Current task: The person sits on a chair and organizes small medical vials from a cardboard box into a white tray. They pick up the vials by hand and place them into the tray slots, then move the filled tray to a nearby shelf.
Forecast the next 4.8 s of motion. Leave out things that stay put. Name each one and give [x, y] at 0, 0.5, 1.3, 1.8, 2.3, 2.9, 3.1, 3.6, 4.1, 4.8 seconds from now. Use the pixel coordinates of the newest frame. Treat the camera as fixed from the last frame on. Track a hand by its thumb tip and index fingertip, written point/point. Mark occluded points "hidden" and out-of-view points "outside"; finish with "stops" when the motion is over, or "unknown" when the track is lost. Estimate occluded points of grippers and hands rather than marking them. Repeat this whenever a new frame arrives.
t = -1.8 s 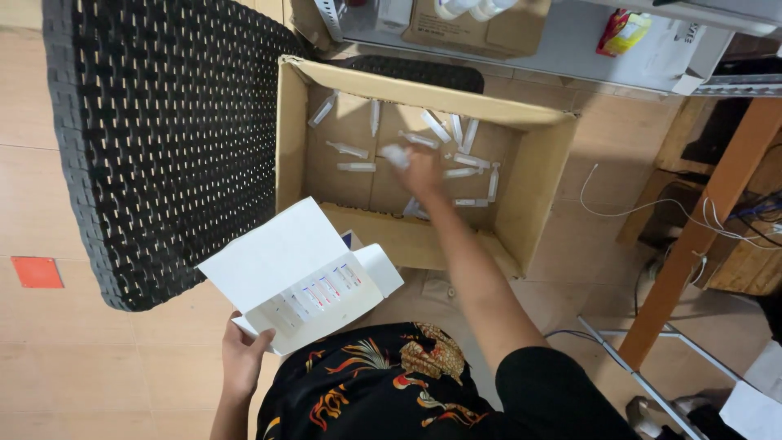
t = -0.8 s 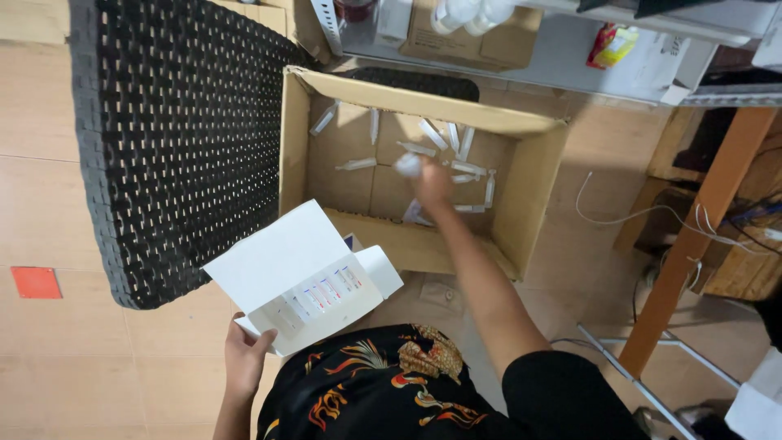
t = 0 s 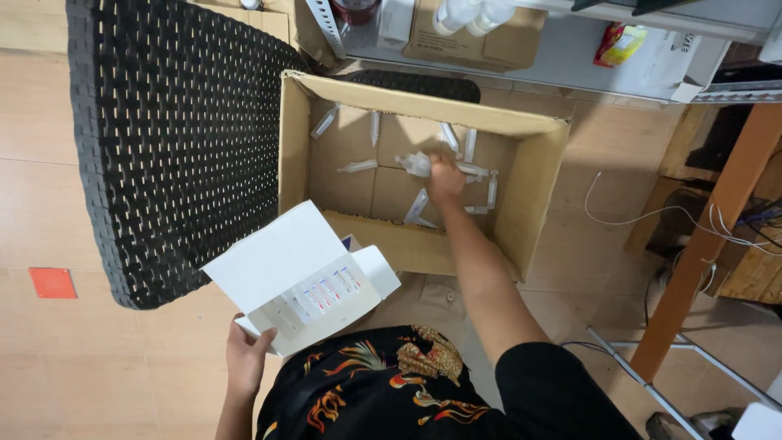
small white carton with open lid: [312, 292] [358, 277] [376, 270] [381, 278] [383, 273] stops
bunch of clear plastic vials: [417, 164] [475, 205] [341, 318] [390, 283] [383, 274] [377, 269] [367, 273] [386, 272] stops
left hand: [272, 328]/[259, 313] [308, 318]/[290, 300] [325, 302]/[305, 279] [338, 307]/[300, 269] [343, 302]/[299, 264] [342, 302]/[297, 263] [344, 300]/[299, 265] [342, 296]/[305, 264] [341, 295]/[305, 263] [339, 289]/[301, 261]
right hand: [434, 171]/[433, 152] [457, 219]/[471, 208] [341, 300]/[324, 302] [379, 300]/[385, 264] [366, 298]/[373, 287] [366, 289]/[373, 274] [358, 292]/[372, 269] [376, 290]/[387, 268] [382, 293]/[394, 271] [382, 281]/[398, 265]

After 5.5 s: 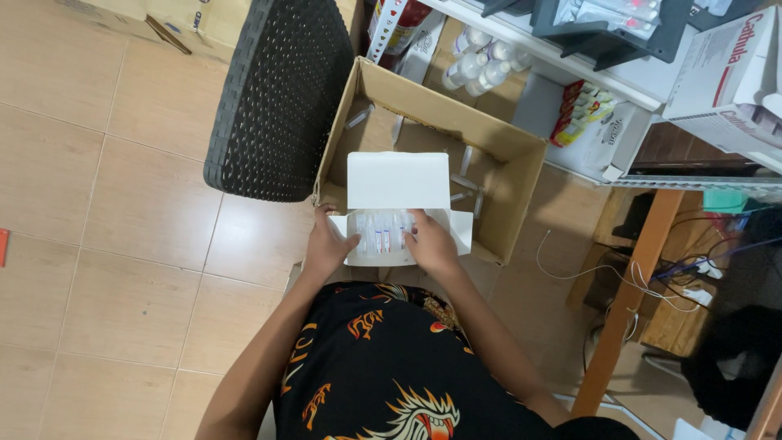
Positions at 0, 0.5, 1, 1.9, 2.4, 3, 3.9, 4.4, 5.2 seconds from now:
small white carton with open lid: [400, 224] [399, 223] [393, 224] [344, 244] [312, 260] [322, 249] stops
bunch of clear plastic vials: hidden hidden hidden hidden [388, 159] [412, 157] [476, 175] [437, 176] [431, 190]
left hand: [360, 237]/[332, 207] [359, 232]/[331, 206] [348, 241]/[336, 218] [307, 264]/[300, 248] [276, 280]/[268, 260] [287, 273]/[278, 253] stops
right hand: [405, 234]/[412, 208] [409, 235]/[398, 208] [483, 213]/[484, 207] [445, 199]/[450, 197] [381, 174]/[376, 154] [405, 164]/[398, 153] [467, 171]/[478, 173] [431, 180]/[437, 176] [423, 199]/[430, 198]

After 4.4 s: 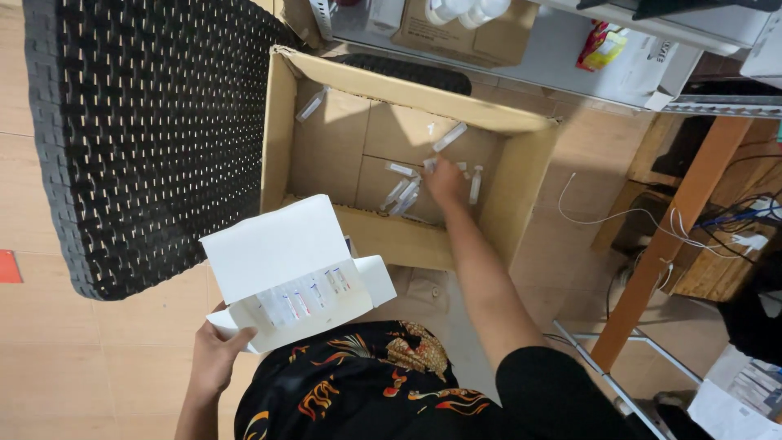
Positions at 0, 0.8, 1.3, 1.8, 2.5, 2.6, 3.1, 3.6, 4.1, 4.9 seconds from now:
small white carton with open lid: [293, 287] [296, 288] [295, 290] [300, 290] [304, 287] [315, 284] [352, 262] [356, 267] stops
bunch of clear plastic vials: [433, 165] [427, 180] [398, 185] [417, 169] [420, 179] [427, 187] [532, 52] outside outside outside
left hand: [254, 330]/[239, 301] [254, 330]/[244, 302] [253, 333]/[242, 305] [256, 330]/[244, 304] [258, 328]/[248, 301] [267, 325]/[252, 300] [299, 285]/[293, 272] [300, 286]/[289, 255] [301, 285]/[294, 259] [297, 289]/[294, 266]
right hand: [425, 170]/[433, 164] [417, 193]/[427, 189] [394, 192]/[411, 193] [401, 175]/[413, 174] [412, 179]/[419, 186] [425, 186]/[440, 193] [529, 45]/[553, 20] outside outside outside

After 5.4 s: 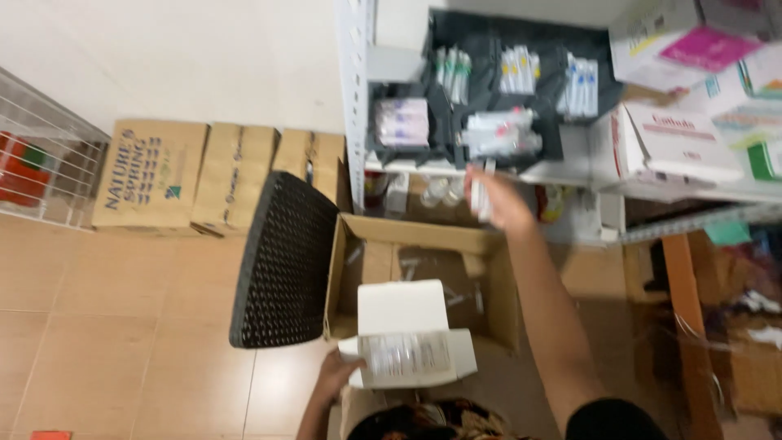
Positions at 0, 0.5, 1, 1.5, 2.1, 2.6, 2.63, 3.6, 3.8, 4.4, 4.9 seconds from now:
small white carton with open lid: [406, 346] [434, 332] [434, 332] [437, 334] [435, 335] [434, 333] [433, 333] [407, 329] [415, 324] [450, 317] [575, 308]
bunch of clear plastic vials: [481, 196] [471, 333] [460, 330] [480, 328] [463, 334] [457, 341] [456, 341] hidden hidden hidden hidden
left hand: [365, 364]/[358, 355] [396, 352]/[387, 349] [396, 356]/[390, 344] [399, 357]/[391, 345] [398, 358]/[391, 345] [398, 357]/[390, 344] [398, 357]/[389, 345] [383, 366]/[379, 359] [392, 363]/[387, 348] [424, 348]/[413, 337] [533, 339]/[518, 325]
right hand: [471, 173]/[468, 182] [459, 339]/[462, 340] [450, 337]/[464, 339] [469, 334]/[471, 331] [463, 347]/[466, 327] [471, 346]/[466, 337] [471, 346]/[465, 338] [500, 316]/[515, 287] [548, 320]/[544, 314] [567, 398]/[559, 397] [647, 315]/[650, 290]

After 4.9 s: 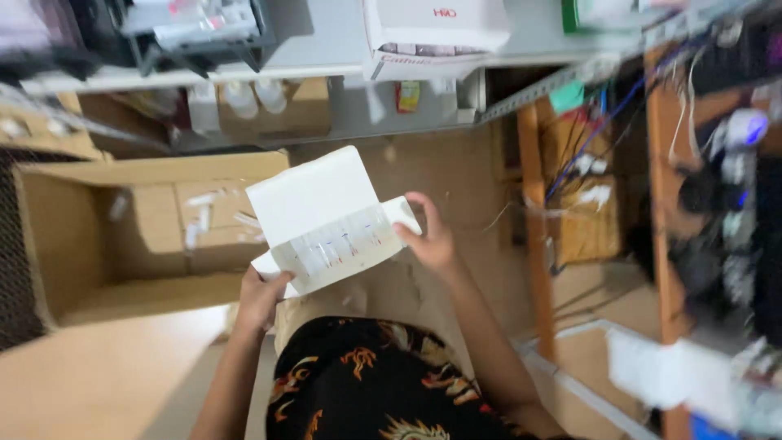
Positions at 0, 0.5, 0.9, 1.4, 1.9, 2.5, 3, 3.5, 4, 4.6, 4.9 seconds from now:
small white carton with open lid: [330, 236] [381, 235] [419, 202] [415, 159] [407, 136] [398, 103] [392, 122] [388, 130] [391, 118] [363, 106] [360, 107]
single clear plastic vial: [339, 303] [339, 303] [339, 303] [339, 303] [339, 303] [363, 352] [363, 353] [370, 356] [372, 355] [332, 312] [321, 290]
left hand: [289, 279]/[281, 264] [348, 268]/[330, 251] [381, 233]/[347, 228] [387, 326]/[380, 336] [385, 332]/[376, 344] [374, 331]/[365, 343] [370, 335]/[360, 350] [370, 345]/[364, 366] [372, 353]/[373, 357] [335, 312]/[333, 316] [334, 294]/[333, 299]
right hand: [396, 234]/[408, 203] [423, 211]/[432, 218] [458, 188]/[462, 189] [450, 149]/[452, 147] [435, 139]/[437, 132] [425, 124]/[428, 115] [419, 140]/[419, 128] [410, 147]/[425, 149] [408, 144]/[414, 139] [395, 126]/[383, 108] [407, 131]/[398, 130]

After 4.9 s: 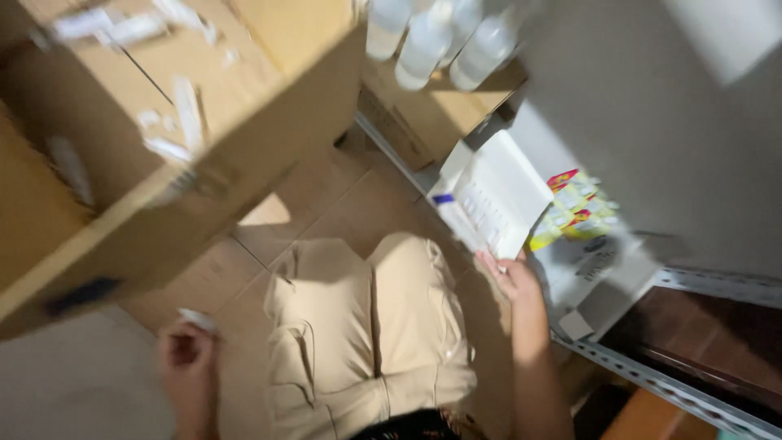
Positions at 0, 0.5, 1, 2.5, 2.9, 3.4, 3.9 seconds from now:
small white carton with open lid: [492, 199] [524, 300] [364, 306] [148, 149] [20, 89] outside outside
left hand: [209, 334]/[200, 340] [295, 422]/[316, 405] unknown
right hand: [501, 276]/[497, 266] [592, 436]/[591, 360] outside/[578, 368] [135, 269]/[161, 237] outside/[149, 249] outside/[143, 242] outside/[99, 208]

